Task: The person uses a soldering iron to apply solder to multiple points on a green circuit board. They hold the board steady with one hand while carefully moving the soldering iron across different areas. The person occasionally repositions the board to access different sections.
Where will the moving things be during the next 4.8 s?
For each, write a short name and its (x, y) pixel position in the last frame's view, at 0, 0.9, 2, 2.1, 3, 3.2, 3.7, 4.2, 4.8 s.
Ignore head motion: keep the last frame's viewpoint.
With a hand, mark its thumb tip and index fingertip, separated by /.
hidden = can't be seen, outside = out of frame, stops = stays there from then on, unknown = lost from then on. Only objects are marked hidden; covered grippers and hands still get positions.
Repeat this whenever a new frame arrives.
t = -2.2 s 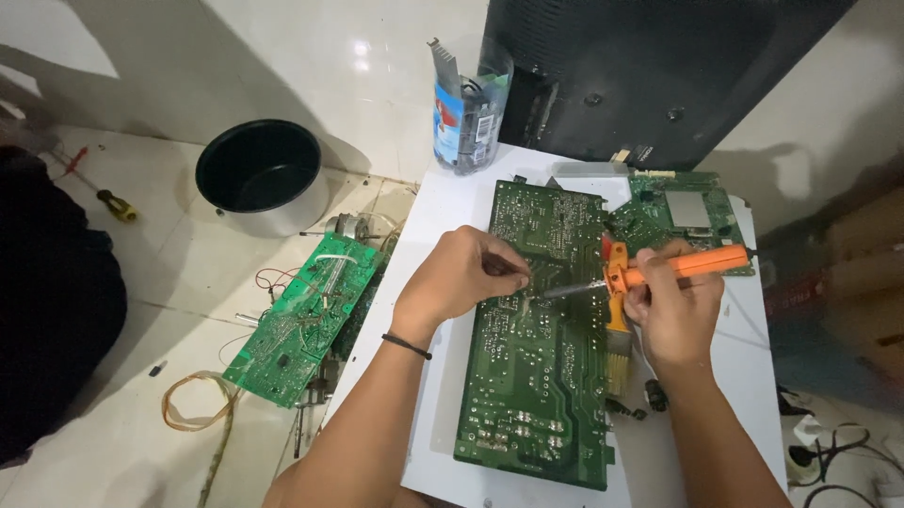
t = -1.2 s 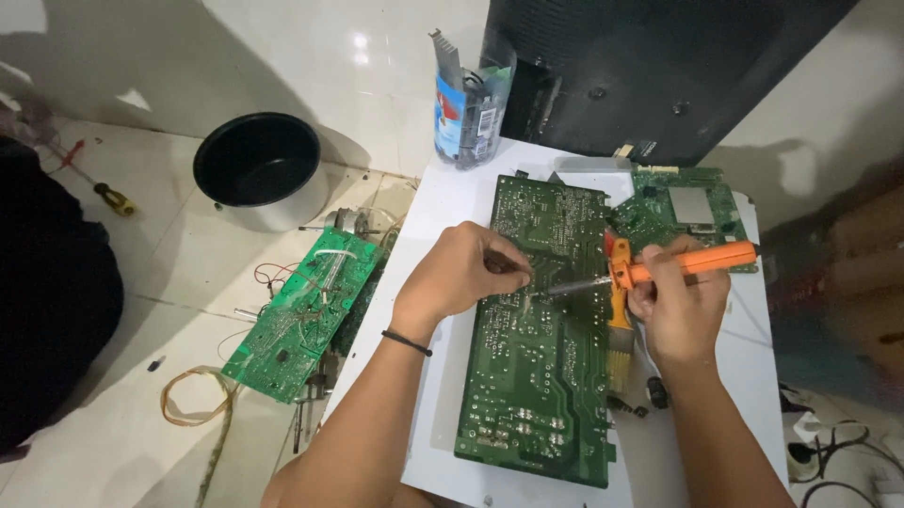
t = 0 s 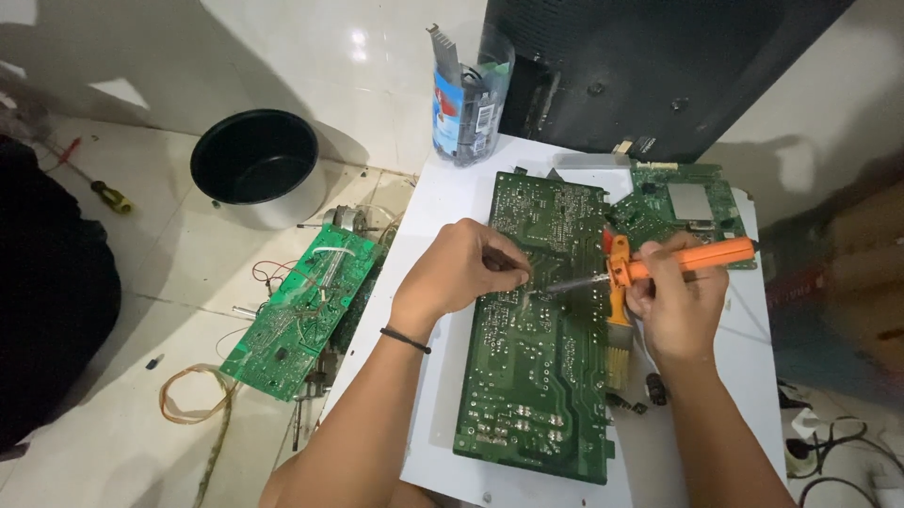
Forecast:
orange-handled soldering iron: (643, 268) (642, 269) (641, 269) (641, 269) (649, 270) (672, 267) (680, 264) (652, 269) (641, 268)
right hand: (646, 244)/(648, 263) (646, 246)/(646, 264) (646, 244)/(648, 265) (645, 245)/(648, 264) (653, 246)/(656, 266) (675, 247)/(688, 268) (685, 247)/(694, 266) (655, 248)/(673, 274) (647, 244)/(646, 263)

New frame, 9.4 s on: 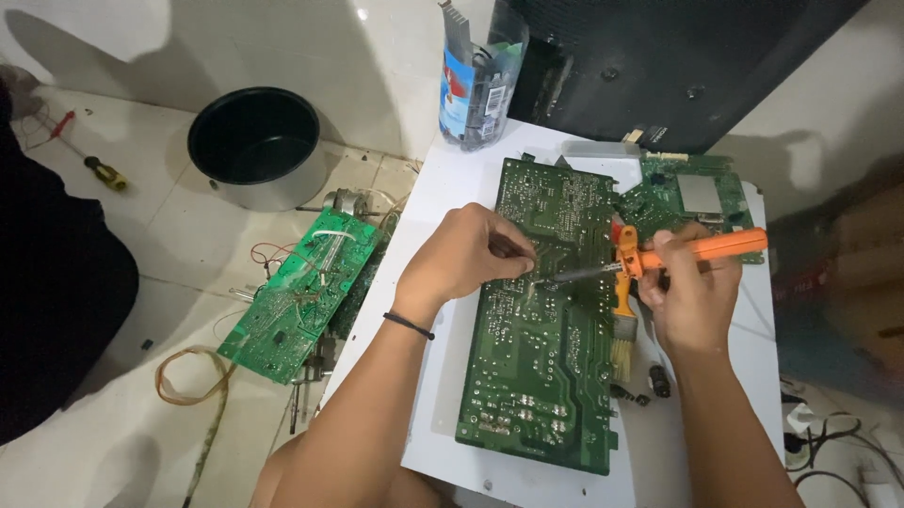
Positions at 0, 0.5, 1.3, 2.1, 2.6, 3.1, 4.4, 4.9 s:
orange-handled soldering iron: (651, 260) (649, 260) (650, 259) (649, 259) (648, 260) (650, 258) (658, 257) (674, 258)
right hand: (660, 235)/(663, 253) (656, 235)/(658, 253) (656, 234)/(658, 254) (656, 232)/(657, 254) (656, 234)/(659, 253) (655, 233)/(656, 253) (664, 235)/(684, 266) (679, 238)/(696, 257)

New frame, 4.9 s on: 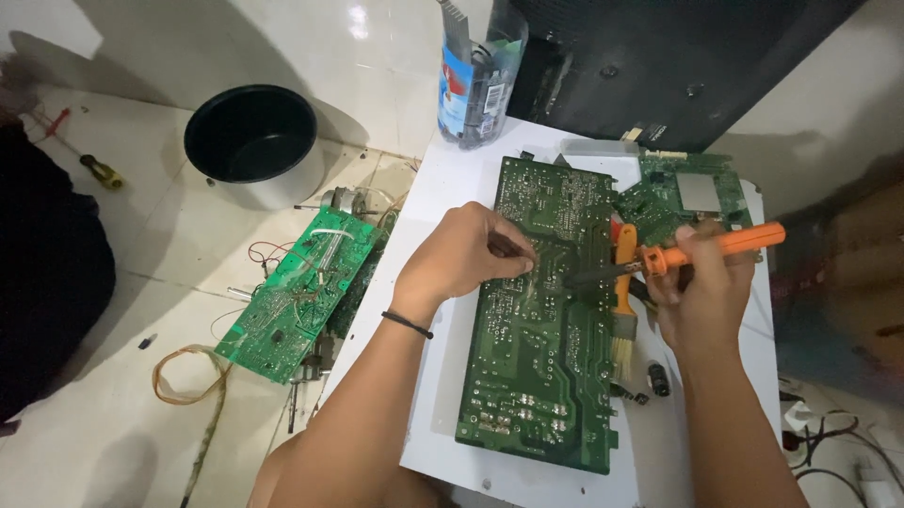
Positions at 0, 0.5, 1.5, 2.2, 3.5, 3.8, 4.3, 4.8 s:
orange-handled soldering iron: (674, 257) (681, 254) (693, 235) stops
right hand: (679, 237)/(696, 256) (682, 234)/(700, 263) (706, 218)/(709, 245) (704, 220)/(708, 242) (704, 218)/(695, 232) stops

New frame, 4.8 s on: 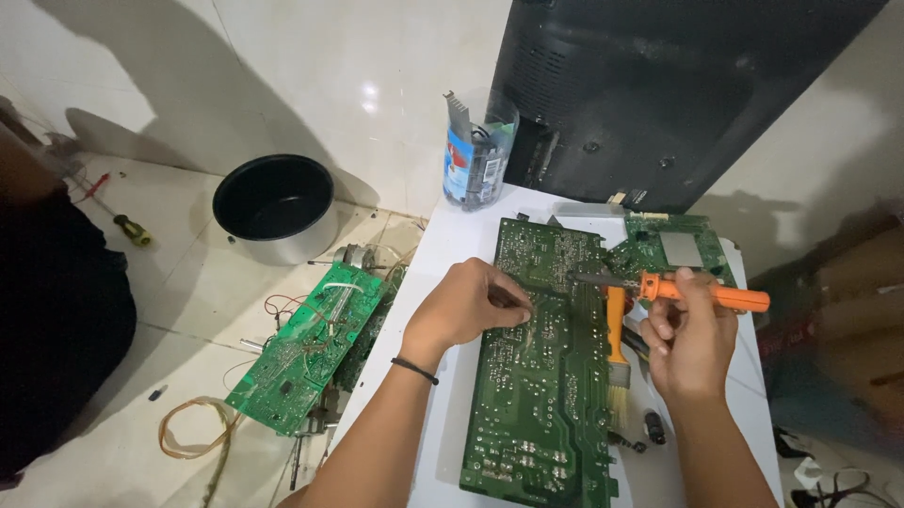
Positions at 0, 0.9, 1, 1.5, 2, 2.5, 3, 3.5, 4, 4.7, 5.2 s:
left hand: (528, 322)/(530, 305) (528, 320)/(529, 304) (528, 321)/(529, 304) (527, 320)/(530, 305) (531, 322)/(530, 307) (529, 320)/(530, 306) (528, 321)/(532, 306) (530, 312)/(531, 296) (529, 318)/(531, 297) (527, 291)/(533, 270) (526, 291)/(529, 272)

